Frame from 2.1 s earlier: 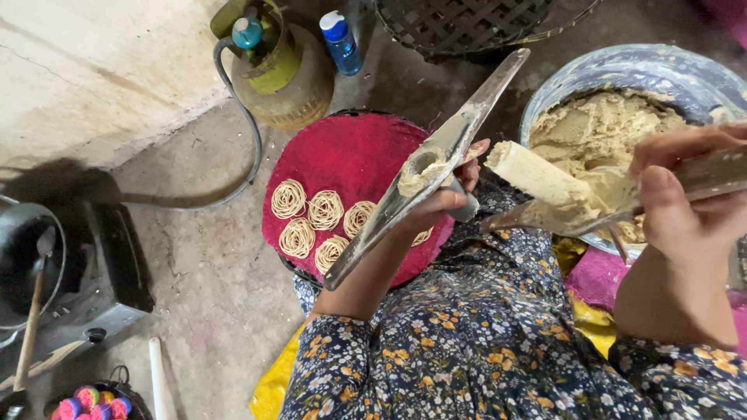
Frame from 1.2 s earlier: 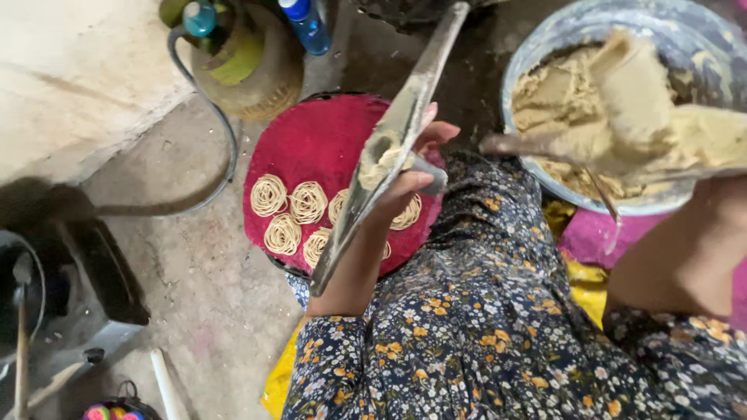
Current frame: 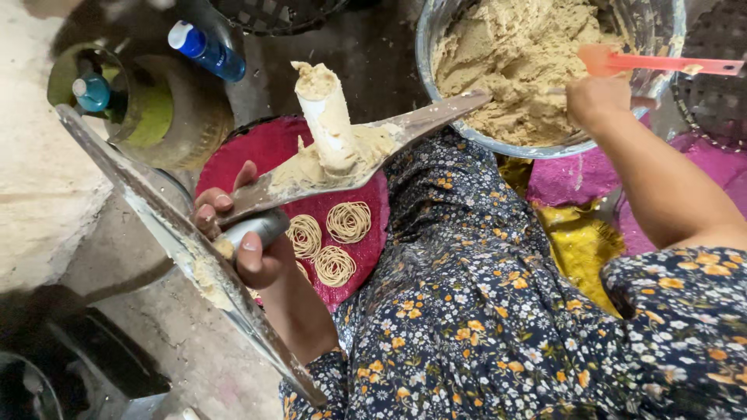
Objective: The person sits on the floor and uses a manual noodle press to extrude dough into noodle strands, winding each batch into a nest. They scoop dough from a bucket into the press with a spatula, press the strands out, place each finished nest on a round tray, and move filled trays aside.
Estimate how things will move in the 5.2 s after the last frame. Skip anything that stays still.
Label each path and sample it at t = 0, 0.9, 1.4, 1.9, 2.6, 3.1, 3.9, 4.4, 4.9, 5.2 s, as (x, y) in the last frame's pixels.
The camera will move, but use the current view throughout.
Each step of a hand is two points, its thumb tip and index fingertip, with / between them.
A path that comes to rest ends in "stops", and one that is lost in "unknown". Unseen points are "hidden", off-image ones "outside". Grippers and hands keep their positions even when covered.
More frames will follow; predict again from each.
noodle press base with metal barrel: (204, 262) (279, 185) (399, 154) (371, 127) (395, 129) (366, 123) (410, 130) (379, 112) (327, 108) (370, 96)
wooden noodle press plunger: (341, 154) (363, 163) (387, 148) (411, 133) (397, 191) (422, 151) (424, 144) (425, 139) (397, 117) (439, 150)
wooden-handled dough spatula: (589, 96) (564, 62) (486, 86) (428, 162) (507, 132) (449, 69) (491, 69) (443, 122) (458, 91) (430, 85)
left hand: (249, 236)/(201, 205) (317, 167)/(295, 142) (399, 165)/(386, 124) (362, 121)/(352, 101) (384, 121)/(371, 95) (361, 116)/(356, 96) (409, 132)/(389, 101) (367, 115)/(357, 99) (341, 99)/(321, 79) (377, 100)/(354, 72)
right hand: (575, 110)/(575, 107) (598, 76)/(583, 66) (549, 44)/(509, 4) (498, 104)/(481, 81) (473, 100)/(455, 90) (494, 52)/(506, 20) (538, 41)/(538, 21) (505, 87)/(494, 60) (506, 95)/(502, 74) (463, 76)/(473, 59)

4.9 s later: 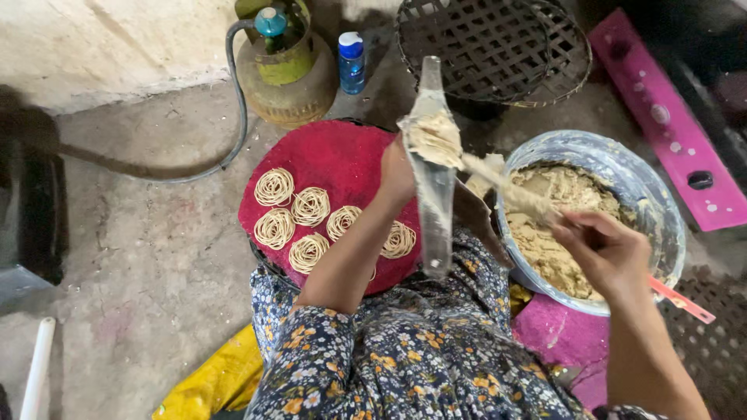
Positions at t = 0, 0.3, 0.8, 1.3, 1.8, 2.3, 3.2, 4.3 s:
noodle press base with metal barrel: (433, 154) (470, 169) (466, 166) (432, 159) (332, 130) (376, 196) (298, 283) (302, 275)
wooden noodle press plunger: (476, 196) (491, 238) (483, 227) (467, 215) (453, 214) (494, 189) (297, 270) (310, 262)
wooden-handled dough spatula: (537, 208) (543, 186) (533, 185) (515, 195) hidden hidden (537, 262) (537, 262)
left hand: (450, 155)/(442, 135) (475, 174)/(470, 146) (467, 174)/(465, 150) (443, 163)/(434, 136) (363, 157)/(366, 129) (406, 209)/(407, 164) (324, 264)/(301, 234) (311, 261)/(301, 224)
right hand: (559, 234)/(564, 219) (553, 199)/(570, 193) (544, 196)/(560, 189) (543, 214)/(547, 202) (623, 241)/(591, 205) (510, 226)/(478, 146) (414, 200)/(409, 136) (478, 295)/(460, 279)

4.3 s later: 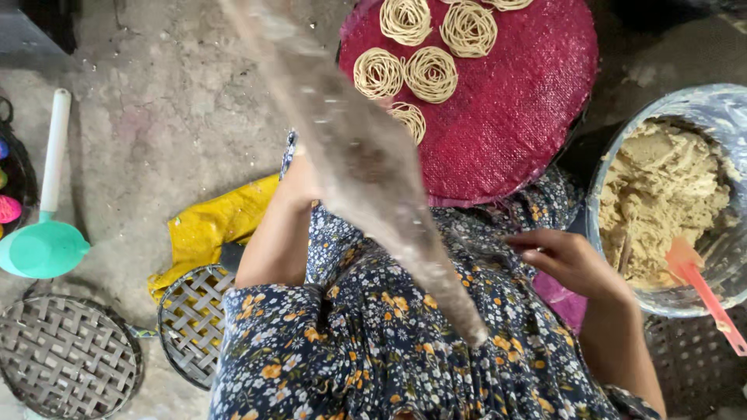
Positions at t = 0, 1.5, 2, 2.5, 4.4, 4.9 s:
noodle press base with metal barrel: (350, 175) (545, 150) (540, 151) (521, 192) (528, 78) (520, 90)
wooden noodle press plunger: (364, 163) (624, 150) (618, 161) (582, 202) (593, 89) (585, 94)
right hand: (520, 258)/(506, 230) (644, 269)/(605, 230) (623, 298)/(608, 253) (614, 330)/(595, 278) (633, 192)/(620, 178) (617, 202)/(621, 174)

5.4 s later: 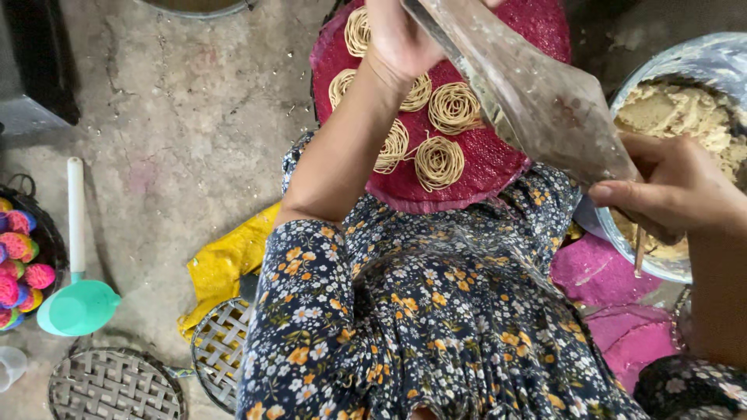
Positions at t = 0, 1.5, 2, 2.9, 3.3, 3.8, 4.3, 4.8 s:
noodle press base with metal barrel: (500, 117) (505, 132) (519, 140) (517, 160) (546, 132) (547, 96) (316, 174) (300, 173)
wooden noodle press plunger: (546, 103) (546, 122) (565, 135) (549, 149) (590, 127) (603, 110) (295, 170) (269, 165)
round tray with red mesh liner: (438, 93) (438, 93) (438, 93) (438, 93) (438, 93) (438, 93) (429, 83) (460, 62)
right hand: (598, 193)/(596, 155) (598, 186)/(590, 193) (621, 208)/(616, 208) (599, 226)/(592, 214) (624, 207)/(612, 194) (618, 183)/(597, 174) (559, 84)/(551, 77) (484, 195)/(471, 189)

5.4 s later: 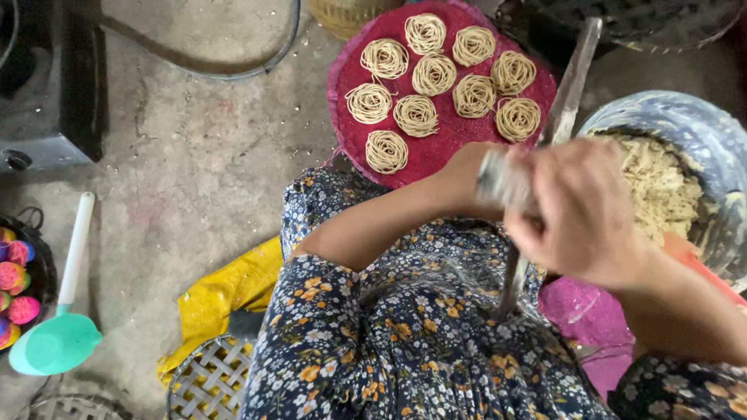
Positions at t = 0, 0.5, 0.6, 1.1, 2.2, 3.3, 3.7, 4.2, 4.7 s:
noodle press base with metal barrel: (549, 157) (447, 169) (424, 177) (253, 143) (263, 119) (396, 143) (527, 178) (522, 174) (524, 170)
wooden noodle press plunger: (514, 184) (715, 290) (734, 269) (416, 144) (412, 156) (500, 202) (563, 209) (477, 235) (485, 232)
wooden-handled dough spatula: (630, 264) (630, 264) (630, 264) (592, 294) (561, 254) (663, 270) (698, 195) outside (700, 203)
left hand: (515, 202)/(506, 188) (465, 197)/(471, 169) (461, 206)/(474, 173) (293, 162)/(281, 121) (297, 145)/(286, 110) (443, 183)/(450, 140) (531, 192)/(545, 154) (520, 173)/(525, 141) (525, 177)/(530, 139)
right hand: (508, 191)/(523, 165) (697, 252)/(731, 232) (730, 294)/outside (574, 235)/(611, 217) (557, 258)/(558, 260) (684, 309)/(672, 283) (727, 230)/(717, 190) (659, 203)/(654, 178) outside

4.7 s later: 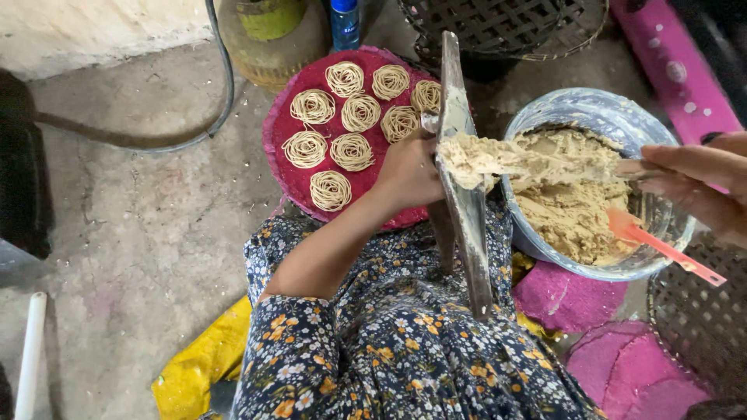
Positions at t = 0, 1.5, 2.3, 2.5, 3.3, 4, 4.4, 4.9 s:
noodle press base with metal barrel: (462, 173) (424, 155) (448, 170) (429, 158) (448, 146) (419, 137) (408, 142) (416, 168)
wooden noodle press plunger: (444, 233) (460, 214) (433, 236) (459, 193) (487, 180) (460, 225) (450, 224) (445, 224)
wooden-handled dough spatula: (595, 168) (564, 123) (608, 160) (534, 165) (512, 165) (503, 208) (504, 200) (514, 140)
left hand: (464, 178)/(460, 146) (434, 156)/(428, 123) (451, 180)/(443, 156) (430, 164)/(421, 137) (453, 151)/(442, 128) (433, 150)/(426, 121) (420, 151)/(417, 126) (423, 175)/(426, 144)
right hand: (646, 185)/(641, 150) (603, 145)/(622, 123) (506, 174)/(509, 157) (560, 177)/(562, 156) (524, 172)/(538, 167) (521, 201)/(528, 192) (527, 206)/(532, 193) (529, 158)/(537, 152)

